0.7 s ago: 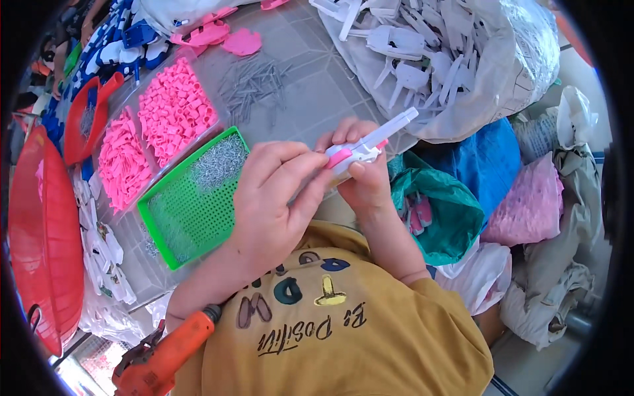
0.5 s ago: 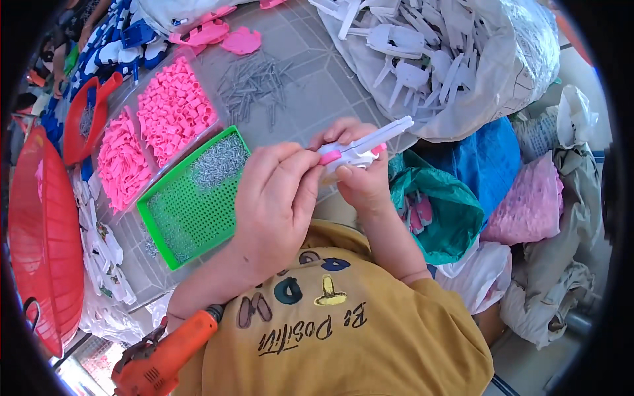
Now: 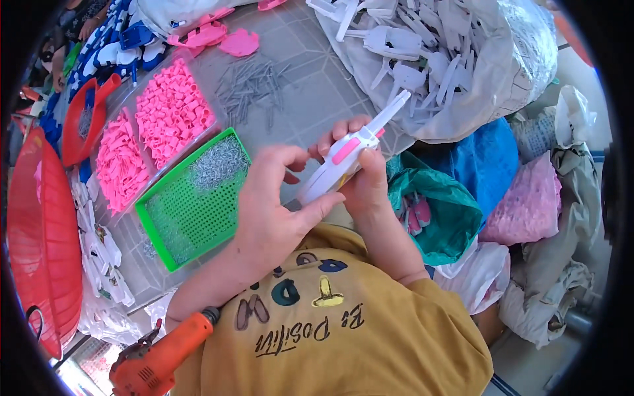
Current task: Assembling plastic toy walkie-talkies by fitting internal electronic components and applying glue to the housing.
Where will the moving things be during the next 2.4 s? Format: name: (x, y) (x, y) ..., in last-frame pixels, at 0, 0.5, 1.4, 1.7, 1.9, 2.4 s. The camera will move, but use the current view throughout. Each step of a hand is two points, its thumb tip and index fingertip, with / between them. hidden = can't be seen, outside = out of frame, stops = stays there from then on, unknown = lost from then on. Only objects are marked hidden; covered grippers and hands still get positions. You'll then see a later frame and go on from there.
white and pink toy walkie-talkie: (338, 167) (337, 151) (326, 153) (310, 167) (303, 173) (308, 172)
left hand: (331, 189)/(307, 163) (323, 191)/(303, 173) (305, 181)/(292, 155) (286, 168)/(275, 136) (279, 161)/(279, 146) (290, 174)/(286, 151)
right hand: (358, 158)/(346, 131) (367, 135)/(348, 112) (324, 147)/(327, 113) (304, 157)/(307, 125) (292, 161)/(295, 131) (300, 168)/(303, 130)

